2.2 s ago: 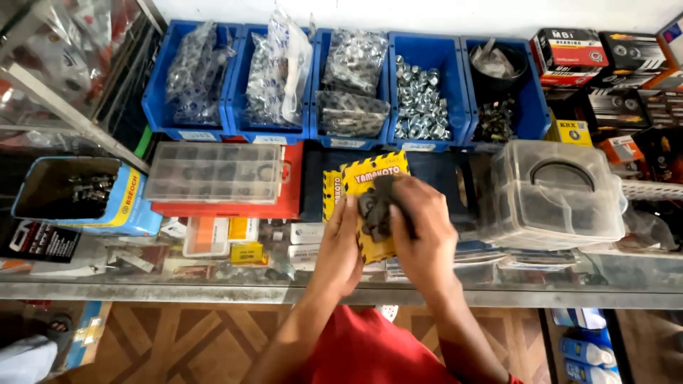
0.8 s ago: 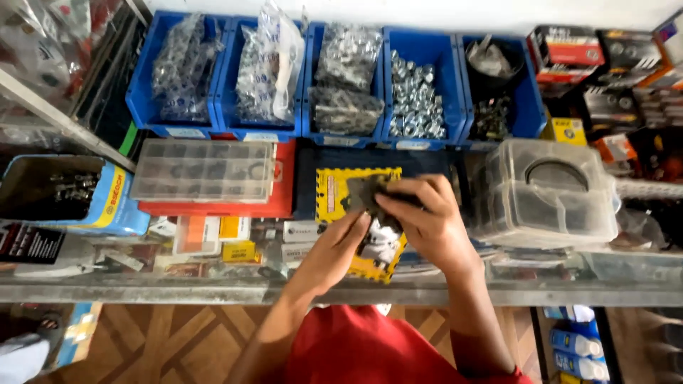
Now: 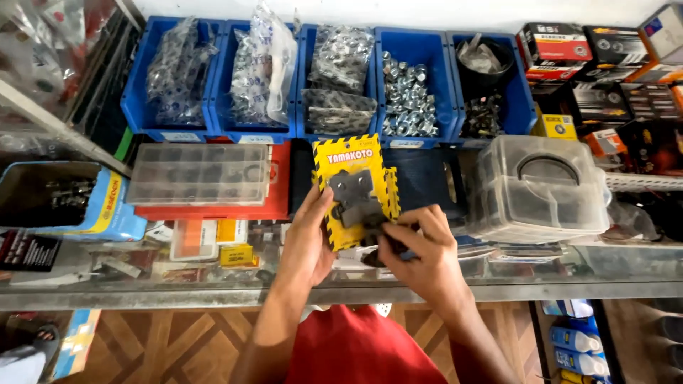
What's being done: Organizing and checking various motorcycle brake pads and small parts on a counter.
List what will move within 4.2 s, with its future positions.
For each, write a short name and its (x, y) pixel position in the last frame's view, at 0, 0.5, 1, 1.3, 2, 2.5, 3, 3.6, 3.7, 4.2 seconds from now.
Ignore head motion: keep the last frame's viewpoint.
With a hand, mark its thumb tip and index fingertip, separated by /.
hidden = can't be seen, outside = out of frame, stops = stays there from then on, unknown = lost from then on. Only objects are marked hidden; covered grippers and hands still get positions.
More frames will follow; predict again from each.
yellow Yamakoto brake pad pack: (351, 192) (335, 199) (360, 233) (348, 207) (372, 201) (339, 205) (334, 242) (424, 74) (417, 1) hidden
dark wiping cloth: (384, 240) (387, 224) (347, 204) (328, 219) (401, 242) (334, 233) (408, 233) (434, 258) stops
left hand: (330, 187)/(326, 177) (309, 205)/(311, 188) (342, 227)/(356, 208) (303, 209)/(325, 189) (379, 234)/(357, 182) (301, 206)/(345, 188) (327, 228)/(348, 212) (391, 108)/outside (357, 52)/outside unknown
right hand: (380, 237)/(382, 232) (393, 220)/(393, 213) (357, 204)/(344, 196) (337, 240)/(328, 232) (392, 256)/(390, 212) (328, 295)/(340, 223) (418, 246)/(433, 225) (465, 147)/(504, 46) (479, 84)/outside unknown

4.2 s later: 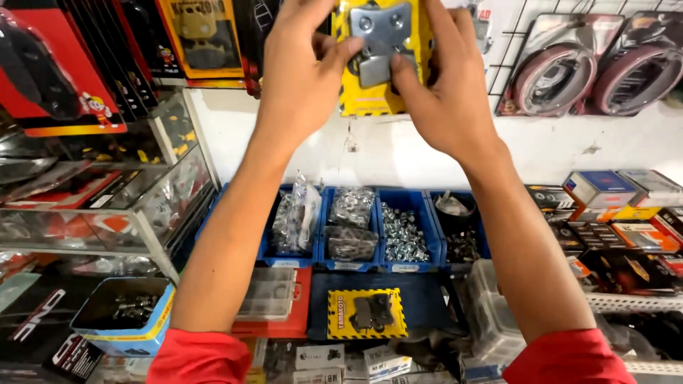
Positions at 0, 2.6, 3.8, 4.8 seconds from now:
yellow Yamakoto brake pad pack: (366, 314) (366, 314) (387, 304) (351, 317)
dark wiping cloth: (429, 353) (429, 353) (438, 353) (374, 322)
left hand: (356, 46)/outside (356, 308)/(351, 286) (374, 311)/(388, 293) (348, 329)/(343, 314)
right hand: (400, 61)/outside outside/(524, 374) (446, 332)/(427, 325) (389, 349)/(374, 319)

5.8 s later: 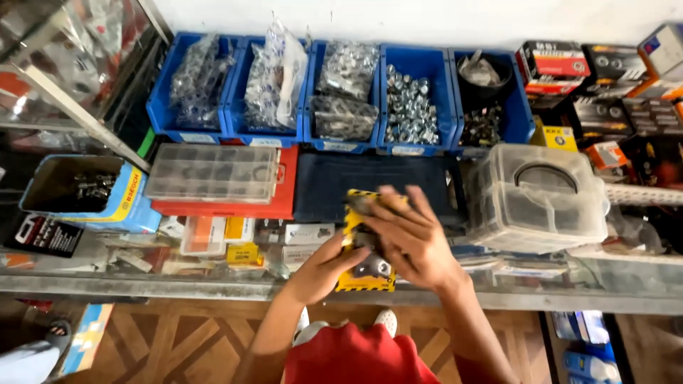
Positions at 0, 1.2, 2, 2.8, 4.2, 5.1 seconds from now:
yellow Yamakoto brake pad pack: (369, 242) (329, 207) (347, 206) (417, 224) (284, 221) (270, 222)
dark wiping cloth: (365, 215) (379, 250) (366, 215) (438, 279) (311, 182) (386, 268)
left hand: (359, 257)/(375, 241) (312, 218)/(334, 202) (325, 218)/(361, 203) (429, 239)/(384, 205) (265, 229)/(291, 198) (233, 279)/(292, 215)
right hand: (386, 238)/(363, 220) (381, 264)/(371, 235) (353, 256)/(359, 202) (433, 256)/(431, 224) (282, 238)/(301, 187) (285, 297)/(301, 225)

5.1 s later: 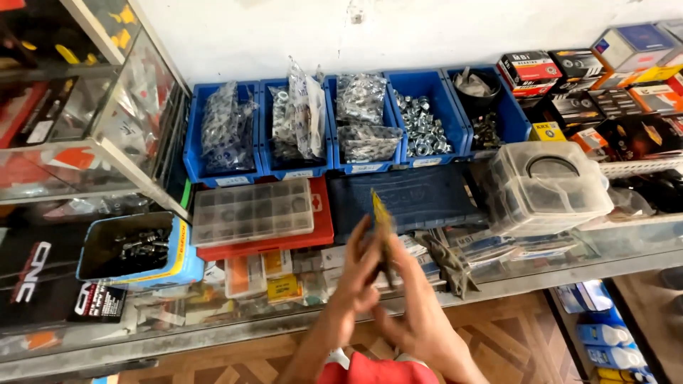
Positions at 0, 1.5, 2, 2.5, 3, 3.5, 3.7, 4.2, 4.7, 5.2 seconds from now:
yellow Yamakoto brake pad pack: (382, 237) outside outside outside outside outside stops
dark wiping cloth: (448, 262) (448, 262) (448, 262) (448, 262) (448, 262) (448, 262) (448, 262) (458, 258) (479, 233) hidden
left hand: (371, 293)/(388, 228) outside outside unknown
right hand: (385, 309)/(391, 238) outside outside outside outside outside (485, 141)/(480, 144) (456, 256)/(445, 230) (483, 246)/(478, 239) (404, 91)/(430, 72)

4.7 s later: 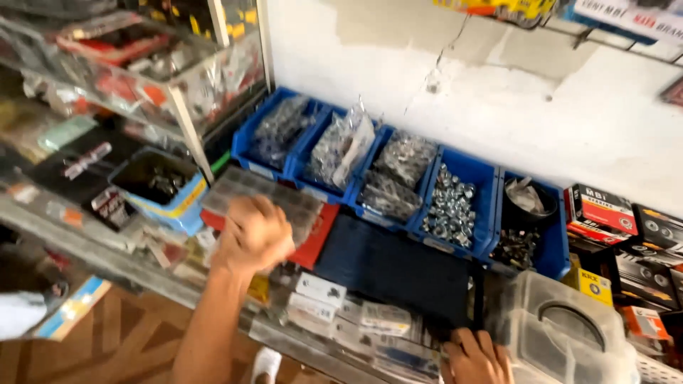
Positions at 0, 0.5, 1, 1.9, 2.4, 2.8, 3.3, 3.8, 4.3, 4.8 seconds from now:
dark wiping cloth: (446, 339) hidden hidden hidden hidden (471, 369) stops
black brake pad pack: outside outside outside outside (323, 90) (341, 239) (347, 253) (312, 250) stops
left hand: (280, 258)/(243, 249) (272, 39)/(271, 58) outside outside unknown
right hand: (444, 356)/(444, 346) (392, 160)/(431, 158) outside outside (409, 116)/(422, 85) (346, 305)/(376, 224) (372, 305)/(361, 246) (381, 50)/outside outside (379, 29)/outside

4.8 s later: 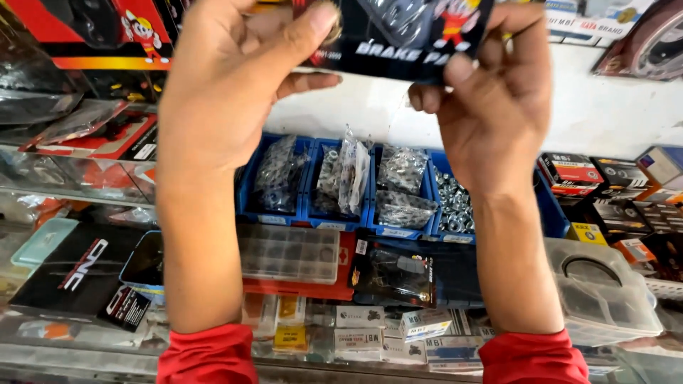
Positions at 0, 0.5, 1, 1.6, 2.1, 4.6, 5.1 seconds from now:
black brake pad pack: (394, 272) (394, 272) (393, 269) (382, 266) (384, 295) (373, 301) (370, 303)
black brake pad pack: (397, 27) (389, 239) (395, 266) (386, 273) (385, 297) (372, 307) (370, 309)
left hand: (319, 29)/outside (358, 258)/(356, 244) (374, 295)/(353, 258) (378, 305)/(341, 269) (370, 310)/(356, 289) (358, 299)/(339, 300) (358, 301)/(338, 305)
right hand: (457, 63)/(484, 27) (436, 209)/(423, 200) (407, 291)/(425, 244) (397, 319)/(422, 254) (367, 344)/(423, 298) unknown

